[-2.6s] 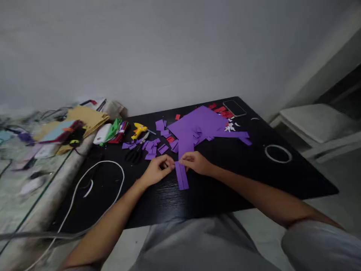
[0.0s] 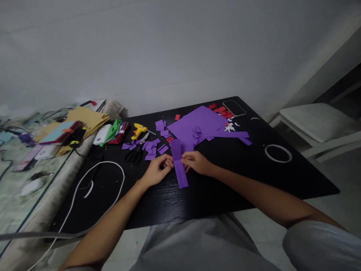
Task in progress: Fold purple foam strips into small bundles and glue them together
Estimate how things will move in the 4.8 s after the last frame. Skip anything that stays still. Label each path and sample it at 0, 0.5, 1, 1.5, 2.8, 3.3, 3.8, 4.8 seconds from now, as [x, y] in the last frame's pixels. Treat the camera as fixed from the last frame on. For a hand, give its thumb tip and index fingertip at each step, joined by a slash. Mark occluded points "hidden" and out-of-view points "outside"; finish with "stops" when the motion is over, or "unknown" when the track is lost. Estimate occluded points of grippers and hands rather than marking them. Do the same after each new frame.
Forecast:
folded purple foam strips: [179, 166] [180, 173] [177, 176] [176, 176] [177, 177] [179, 182] [181, 183] [182, 185]
left hand: [173, 165]/[173, 163] [174, 165]/[174, 164] [172, 164]/[173, 164] [173, 163]/[172, 164] [174, 163]/[172, 165] [176, 168]/[175, 170] [175, 169]/[175, 171] [176, 172]/[177, 164]
right hand: [179, 162]/[180, 163] [179, 164]/[181, 159] [179, 165]/[180, 161] [179, 166]/[180, 162] [179, 164]/[180, 161] [179, 169]/[180, 168] stops

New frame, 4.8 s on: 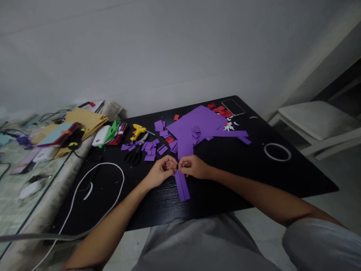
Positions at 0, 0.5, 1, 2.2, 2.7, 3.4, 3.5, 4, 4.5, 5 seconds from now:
folded purple foam strips: [182, 185] [182, 184] [182, 184] [176, 184] [174, 180] [176, 181] [176, 181] [174, 182] [174, 181] [175, 174]
left hand: [176, 172]/[176, 165] [172, 171]/[174, 163] [170, 173]/[174, 165] [173, 168]/[172, 169] [172, 166]/[170, 167] [172, 167]/[171, 168] [172, 167]/[171, 168] [172, 167]/[171, 167] [171, 166]/[170, 167] [169, 161]/[169, 163]
right hand: [180, 171]/[179, 171] [180, 170]/[180, 169] [180, 169]/[180, 169] [180, 169]/[181, 169] [181, 167]/[183, 167] [180, 167]/[182, 167] [180, 168]/[182, 167] [180, 168]/[181, 168] [179, 167]/[181, 166] [178, 168]/[178, 159]

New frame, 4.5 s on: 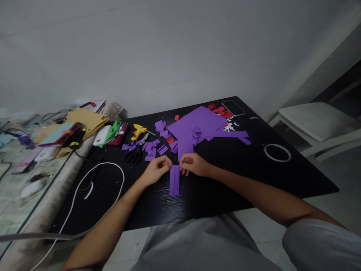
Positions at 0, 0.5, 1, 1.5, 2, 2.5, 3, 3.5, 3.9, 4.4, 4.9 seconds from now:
folded purple foam strips: [174, 181] [175, 174] [177, 171] [178, 169] [178, 168] [178, 168] [178, 168] [178, 169] [178, 169] [177, 169] [175, 173]
left hand: [171, 166]/[170, 167] [170, 161]/[169, 163] [168, 157]/[168, 157] [167, 158]/[169, 150] [168, 160]/[172, 154] [169, 161]/[173, 156] [168, 159]/[172, 155] [168, 160]/[172, 156] [167, 160]/[171, 156] [168, 160]/[172, 156] [173, 165]/[176, 159]
right hand: [179, 167]/[181, 166] [178, 168]/[178, 159] [179, 164]/[179, 157] [180, 162]/[180, 155] [180, 161]/[177, 154] [180, 161]/[176, 154] [180, 162]/[180, 154] [180, 161]/[181, 155] [180, 161]/[181, 155] [180, 162]/[181, 155] [179, 165]/[177, 159]

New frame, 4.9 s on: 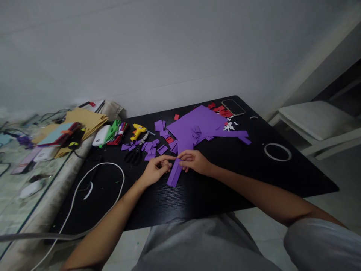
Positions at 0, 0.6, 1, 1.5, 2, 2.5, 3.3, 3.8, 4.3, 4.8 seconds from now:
folded purple foam strips: [175, 173] [178, 172] [178, 171] [178, 174] [180, 177] [180, 179] [180, 182] [176, 181] [173, 179] [171, 177]
left hand: [172, 165]/[176, 159] [174, 167]/[174, 159] [175, 168]/[174, 159] [175, 169]/[175, 160] [175, 172]/[176, 162] [175, 169]/[176, 166] [175, 176]/[183, 175] [175, 174]/[177, 171] [174, 173]/[176, 169] [175, 173]/[178, 168]
right hand: [178, 164]/[177, 159] [179, 161]/[173, 157] [179, 164]/[173, 156] [178, 164]/[176, 159] [179, 166]/[176, 161] [178, 167]/[175, 163] [178, 169]/[175, 165] [176, 170]/[174, 166] [177, 170]/[175, 166] [177, 168]/[174, 163]

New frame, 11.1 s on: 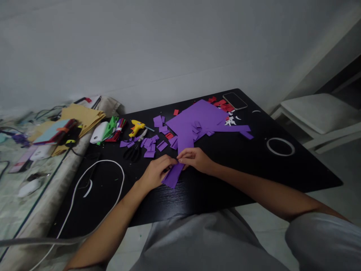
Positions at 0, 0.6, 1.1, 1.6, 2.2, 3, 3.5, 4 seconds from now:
folded purple foam strips: [173, 175] [173, 176] [173, 178] [171, 178] [169, 173] [167, 158] [170, 155] [176, 153]
left hand: [174, 169]/[178, 166] [174, 170]/[178, 168] [177, 173]/[179, 170] [175, 170]/[175, 168] [174, 168]/[176, 164] [174, 160]/[173, 153] [175, 161]/[176, 156] [174, 161]/[174, 159]
right hand: [178, 161]/[178, 159] [179, 162]/[178, 161] [182, 168]/[180, 165] [178, 168]/[179, 166] [178, 163]/[177, 159] [177, 163]/[178, 157] [176, 163]/[179, 160] [178, 160]/[179, 156]

